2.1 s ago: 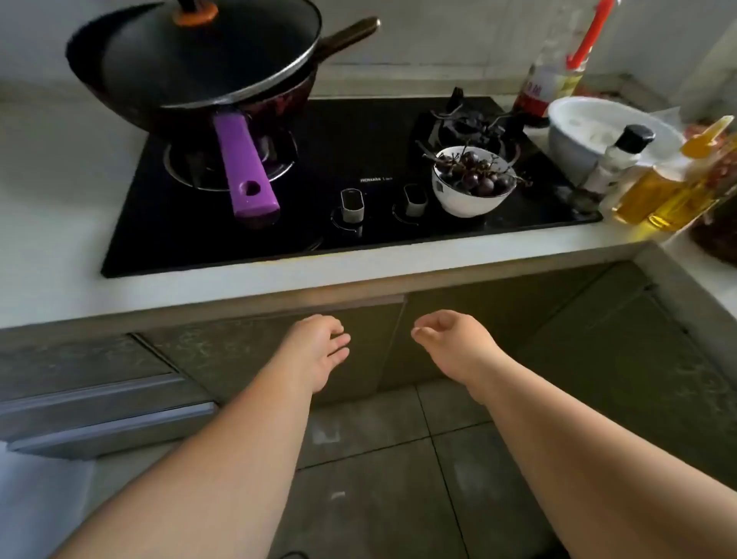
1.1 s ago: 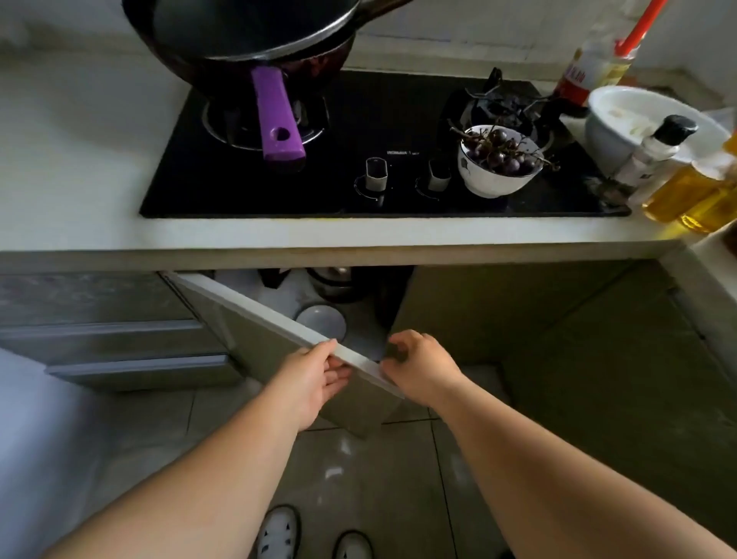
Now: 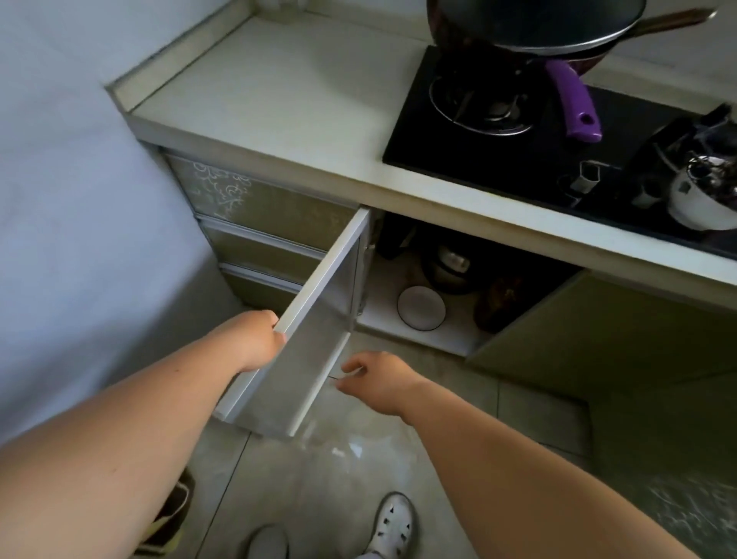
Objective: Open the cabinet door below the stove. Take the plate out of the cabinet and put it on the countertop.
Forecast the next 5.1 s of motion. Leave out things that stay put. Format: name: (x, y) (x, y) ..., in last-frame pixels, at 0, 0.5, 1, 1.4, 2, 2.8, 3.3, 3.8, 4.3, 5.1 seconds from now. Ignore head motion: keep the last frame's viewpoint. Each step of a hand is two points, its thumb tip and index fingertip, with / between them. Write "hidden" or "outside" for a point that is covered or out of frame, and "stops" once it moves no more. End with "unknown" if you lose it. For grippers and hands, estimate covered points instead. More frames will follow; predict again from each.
olive-green cabinet door with silver edge: (305, 337) (311, 313) stops
white plate with dark rim: (421, 308) (421, 308) (421, 308) (421, 308) (421, 308) (420, 311) (418, 322) (421, 313) (388, 238) (316, 75)
left hand: (278, 329)/(272, 330) (385, 297)/(385, 283) (392, 303)/(393, 299) (385, 320)/(389, 322) (391, 321)/(394, 319) (391, 310)/(381, 308) (386, 326)/(387, 321) (379, 318)/(384, 315) (331, 256)/(339, 238) (272, 93)/(283, 76)
right hand: (336, 379)/(341, 366) (437, 333)/(435, 332) (438, 317)/(434, 320) (434, 331)/(431, 331) (430, 333)/(435, 331) (433, 334)/(434, 326) (446, 347)/(443, 331) (474, 340)/(465, 319) (456, 260)/(443, 239) (367, 102)/(358, 94)

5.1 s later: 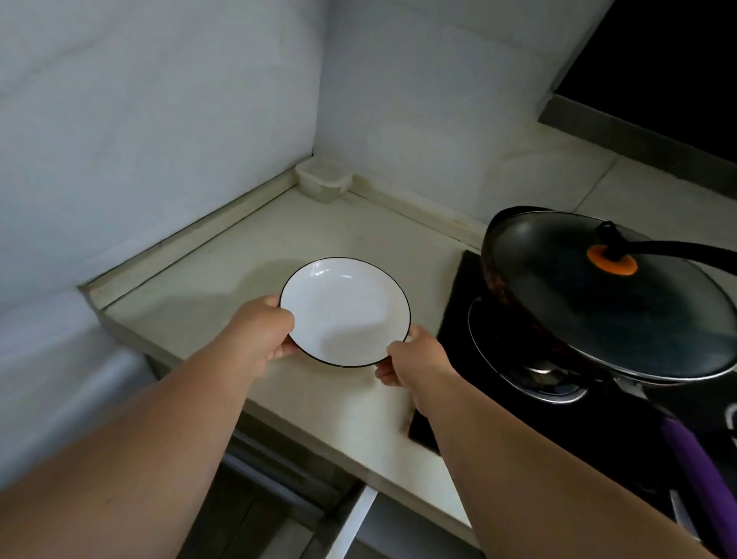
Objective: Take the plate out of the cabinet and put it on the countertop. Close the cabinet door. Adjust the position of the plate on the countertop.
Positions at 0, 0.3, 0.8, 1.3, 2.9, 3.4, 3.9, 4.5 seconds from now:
olive-green cabinet door with silver edge: (351, 530) (351, 530) (351, 530) (351, 530) outside outside outside outside
left hand: (285, 329)/(305, 303) (293, 314)/(305, 291) (292, 316)/(294, 298) (276, 447)/(279, 425) unknown
right hand: (401, 353)/(390, 338) (396, 339)/(384, 328) (383, 341)/(387, 331) (425, 482)/(414, 456) outside outside outside (424, 430)/(409, 415)

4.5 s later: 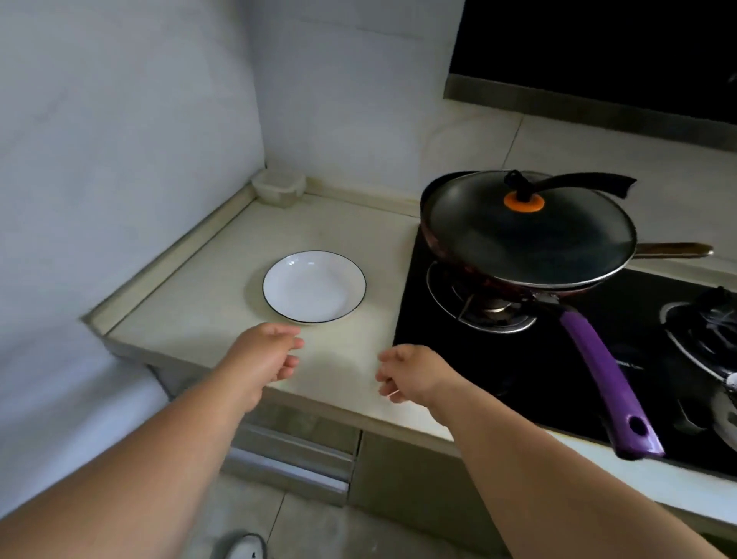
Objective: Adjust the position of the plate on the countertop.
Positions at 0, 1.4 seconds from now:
white plate with dark rim: (314, 286) (305, 257)
left hand: (293, 337)/(300, 330) (257, 249)/(276, 253)
right hand: (387, 366)/(376, 360) (350, 267)/(342, 260)

